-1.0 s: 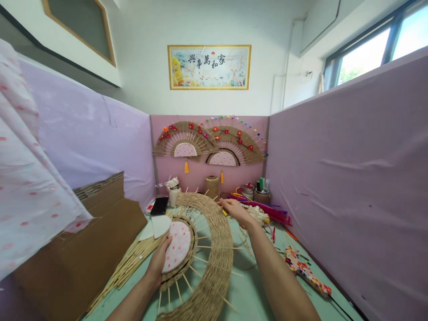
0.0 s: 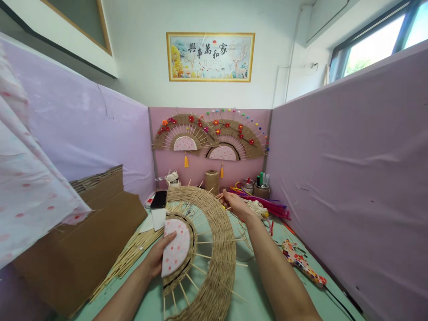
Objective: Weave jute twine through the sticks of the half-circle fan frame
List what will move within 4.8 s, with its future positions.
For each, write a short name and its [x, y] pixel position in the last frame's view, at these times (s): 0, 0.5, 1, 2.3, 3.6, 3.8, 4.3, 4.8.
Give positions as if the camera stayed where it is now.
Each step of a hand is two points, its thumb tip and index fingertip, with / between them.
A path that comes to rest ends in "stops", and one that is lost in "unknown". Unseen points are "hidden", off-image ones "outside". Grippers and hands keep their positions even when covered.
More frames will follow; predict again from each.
half-circle woven fan frame: [201, 250] [199, 246] [193, 242] [192, 228] [201, 222] stops
strand of jute twine: [223, 193] [222, 194] [219, 194] [221, 196] [232, 200] [235, 202] [235, 201] [236, 206]
left hand: [178, 235]/[183, 234] [177, 233]/[180, 230] [170, 229]/[177, 228] [169, 219]/[173, 215] [178, 220]/[182, 215] [177, 220]/[182, 215] stops
right hand: [223, 189]/[217, 198] [221, 192]/[223, 200] [219, 193]/[220, 200] [223, 195]/[221, 198] [240, 200]/[232, 200] [240, 203]/[232, 204] [240, 202]/[233, 203] [241, 207]/[239, 212]

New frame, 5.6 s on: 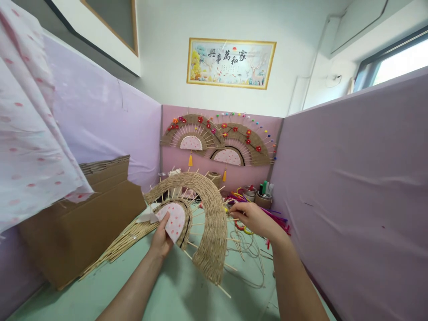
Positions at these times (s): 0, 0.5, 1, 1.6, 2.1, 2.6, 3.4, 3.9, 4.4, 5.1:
strand of jute twine: [230, 211] [232, 215] [233, 220] [235, 224] [238, 231] [235, 234] [234, 239] [239, 238] stops
left hand: [171, 214]/[174, 209] [171, 215]/[174, 210] [171, 215]/[174, 210] [173, 215]/[174, 211] [176, 215]/[176, 211] [175, 216]/[175, 211] [171, 215]/[172, 209] [179, 221]/[178, 212] [183, 223]/[187, 218] [182, 222]/[184, 215]
right hand: [232, 213]/[231, 220] [236, 216]/[233, 222] [236, 220]/[240, 232] [237, 224]/[240, 236] [240, 231]/[237, 238] [238, 234]/[235, 239] [238, 239]/[234, 247] [240, 236]/[236, 241] [238, 237]/[235, 242] [241, 235]/[238, 239]

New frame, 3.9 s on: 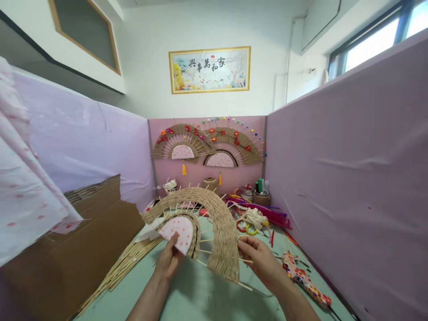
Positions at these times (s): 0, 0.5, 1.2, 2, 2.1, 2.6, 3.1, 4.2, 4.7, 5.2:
half-circle woven fan frame: [198, 223] [199, 224] [193, 217] [192, 216] [192, 216] [194, 217] [196, 219] [200, 221] [203, 233] [202, 233]
strand of jute twine: [239, 243] [239, 244] [238, 242] [245, 251] [246, 252] [242, 258] [239, 266] [239, 268] [235, 281] [236, 278]
left hand: [179, 234]/[177, 225] [182, 235]/[187, 230] [182, 234]/[183, 227] [182, 234]/[183, 225] [182, 234]/[182, 224] [183, 234]/[184, 225] [187, 233]/[186, 226] [187, 233]/[189, 226] [187, 242]/[189, 236] [184, 240]/[189, 235]
right hand: [239, 240]/[237, 246] [237, 241]/[236, 247] [240, 238]/[238, 244] [248, 253]/[244, 248] [247, 254]/[244, 249] [244, 260]/[239, 254] [240, 271]/[238, 268] [241, 271]/[238, 273] [236, 279]/[238, 286] [240, 278]/[237, 280]

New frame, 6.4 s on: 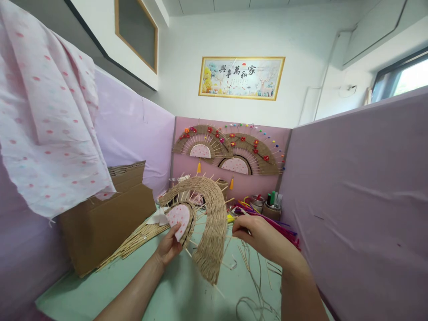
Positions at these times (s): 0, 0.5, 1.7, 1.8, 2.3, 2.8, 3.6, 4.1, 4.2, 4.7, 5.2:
half-circle woven fan frame: [198, 218] [202, 220] [202, 221] [202, 221] [206, 232] [211, 239] [209, 239] [212, 247] [214, 250] [215, 256] [215, 258]
strand of jute twine: [233, 232] [234, 220] [235, 219] [234, 219] [241, 212] [246, 215] [244, 215] [246, 218] [252, 220] [258, 223] [260, 223]
left hand: [182, 225]/[189, 220] [184, 225]/[189, 219] [182, 227]/[189, 221] [183, 227]/[189, 221] [186, 230]/[193, 226] [189, 235]/[195, 232] [186, 236]/[193, 234] [187, 239]/[194, 241] [188, 240]/[196, 243] [189, 245]/[197, 247] [189, 247]/[196, 247]
right hand: [237, 232]/[235, 238] [235, 221]/[237, 225] [235, 221]/[239, 226] [237, 220]/[236, 224] [243, 212]/[244, 215] [248, 213]/[248, 216] [243, 217]/[241, 222] [246, 220]/[249, 229] [248, 220]/[252, 230] [260, 229]/[260, 226] [265, 233]/[266, 231]

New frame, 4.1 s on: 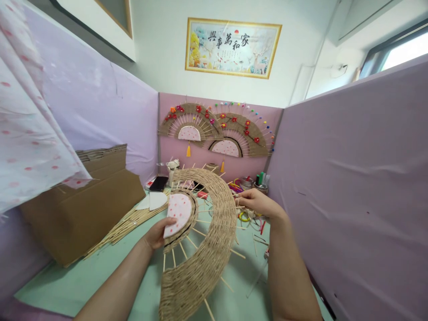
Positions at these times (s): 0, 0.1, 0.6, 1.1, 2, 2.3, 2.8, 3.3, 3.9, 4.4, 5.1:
half-circle woven fan frame: [203, 227] [204, 229] [205, 234] [206, 236] [205, 234] [205, 234] [207, 238] [207, 242] [208, 246] [208, 246] [209, 250]
strand of jute twine: [235, 199] [241, 200] [247, 203] [249, 202] [242, 197] [238, 195] [243, 195] [243, 193] [241, 193] [238, 191] [242, 189]
left hand: [178, 222]/[185, 223] [179, 223]/[186, 224] [180, 227]/[188, 228] [179, 229]/[187, 229] [179, 228]/[187, 228] [180, 225]/[186, 226] [181, 228]/[186, 226] [181, 230]/[187, 227] [181, 233]/[191, 226] [180, 234]/[189, 229] [182, 236]/[189, 232]
right hand: [235, 201]/[238, 208] [237, 200]/[241, 209] [248, 207]/[248, 205] [253, 211]/[254, 209] [242, 201]/[245, 201] [237, 200]/[242, 199] [242, 199]/[245, 200] [247, 198]/[243, 194] [244, 197]/[242, 193] [239, 195]/[239, 193] [241, 190]/[242, 191]

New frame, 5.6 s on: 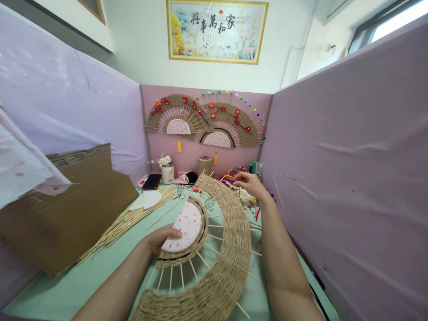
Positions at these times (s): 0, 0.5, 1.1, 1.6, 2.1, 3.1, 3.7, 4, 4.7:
half-circle woven fan frame: [210, 247] [210, 248] [206, 228] [150, 218] [182, 238] [176, 254] [176, 262] [178, 264] [178, 265]
strand of jute twine: [234, 181] [230, 184] [231, 176] [224, 182] [224, 187] [218, 188] [220, 185] [220, 185] [218, 191]
left hand: [181, 237]/[188, 234] [182, 237]/[188, 235] [185, 215]/[190, 206] [156, 207]/[160, 194] [167, 216]/[174, 212] [158, 226]/[164, 222] [156, 230]/[164, 227] [158, 232]/[167, 228] [159, 232]/[167, 229]
right hand: [234, 183]/[234, 181] [229, 184]/[229, 185] [225, 181]/[224, 179] [224, 181]/[224, 187] [222, 200]/[217, 187] [217, 194]/[219, 197] [220, 189]/[221, 189] [222, 189]/[222, 188] [217, 197]/[218, 194]

